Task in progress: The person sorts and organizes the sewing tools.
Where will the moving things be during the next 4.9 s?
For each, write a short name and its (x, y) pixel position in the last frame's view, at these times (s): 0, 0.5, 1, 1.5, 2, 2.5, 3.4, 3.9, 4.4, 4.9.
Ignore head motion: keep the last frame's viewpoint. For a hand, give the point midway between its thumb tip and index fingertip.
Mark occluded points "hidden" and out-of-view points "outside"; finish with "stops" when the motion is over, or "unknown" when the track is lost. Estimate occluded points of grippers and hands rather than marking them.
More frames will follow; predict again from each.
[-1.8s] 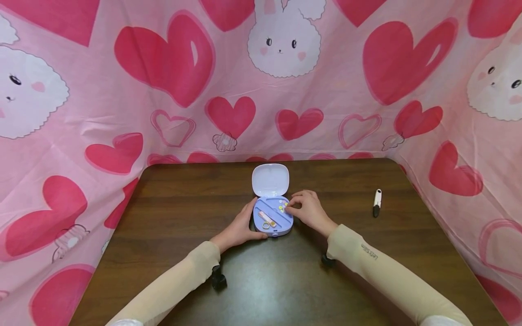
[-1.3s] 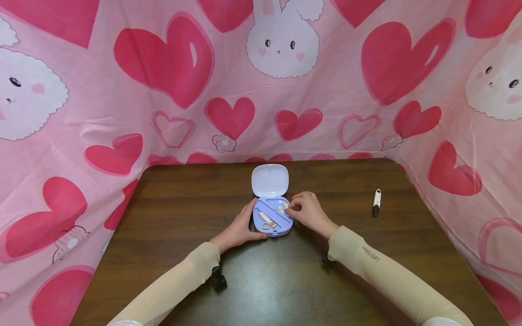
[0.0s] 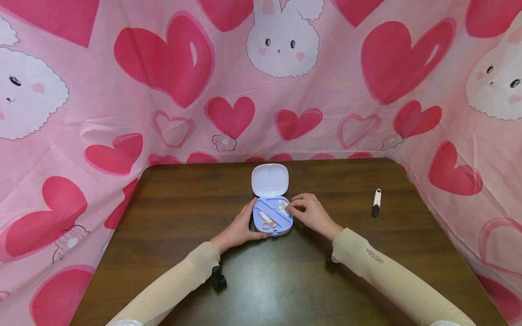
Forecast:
right hand: (288, 210) (286, 212) (289, 210) (305, 210) (323, 209) (349, 205) (380, 206) stops

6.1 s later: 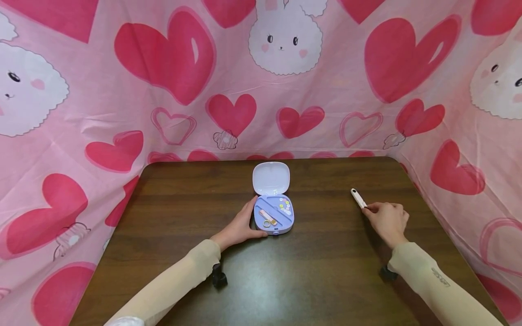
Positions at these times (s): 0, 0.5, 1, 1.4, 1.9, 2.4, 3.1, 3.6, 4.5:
white thread snips with black cap: (361, 202) (353, 202) (346, 201) (338, 201) (329, 200) (320, 199) (305, 201) (295, 204) (280, 209)
right hand: (368, 211) (360, 211) (353, 210) (345, 210) (336, 210) (327, 208) (311, 209) (300, 211) (285, 216)

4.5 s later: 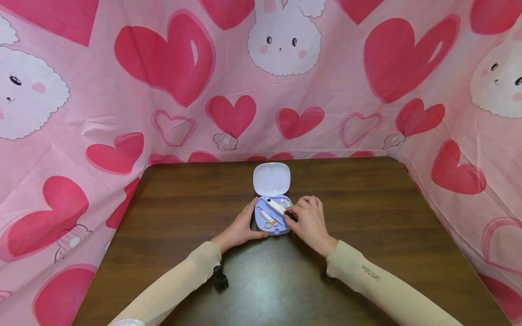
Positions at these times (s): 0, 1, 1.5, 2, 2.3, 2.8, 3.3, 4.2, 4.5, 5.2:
right hand: (285, 216) (278, 217) (277, 217) (277, 217) (277, 217) (281, 212) (295, 185) (286, 163) (282, 164) (283, 169)

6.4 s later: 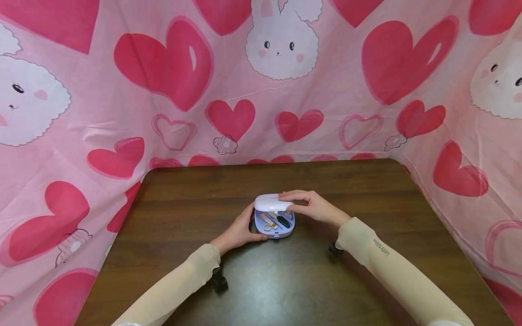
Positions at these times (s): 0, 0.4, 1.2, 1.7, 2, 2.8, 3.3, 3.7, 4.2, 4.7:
right hand: (284, 207) (284, 215) (284, 227) (282, 223) (281, 216) stops

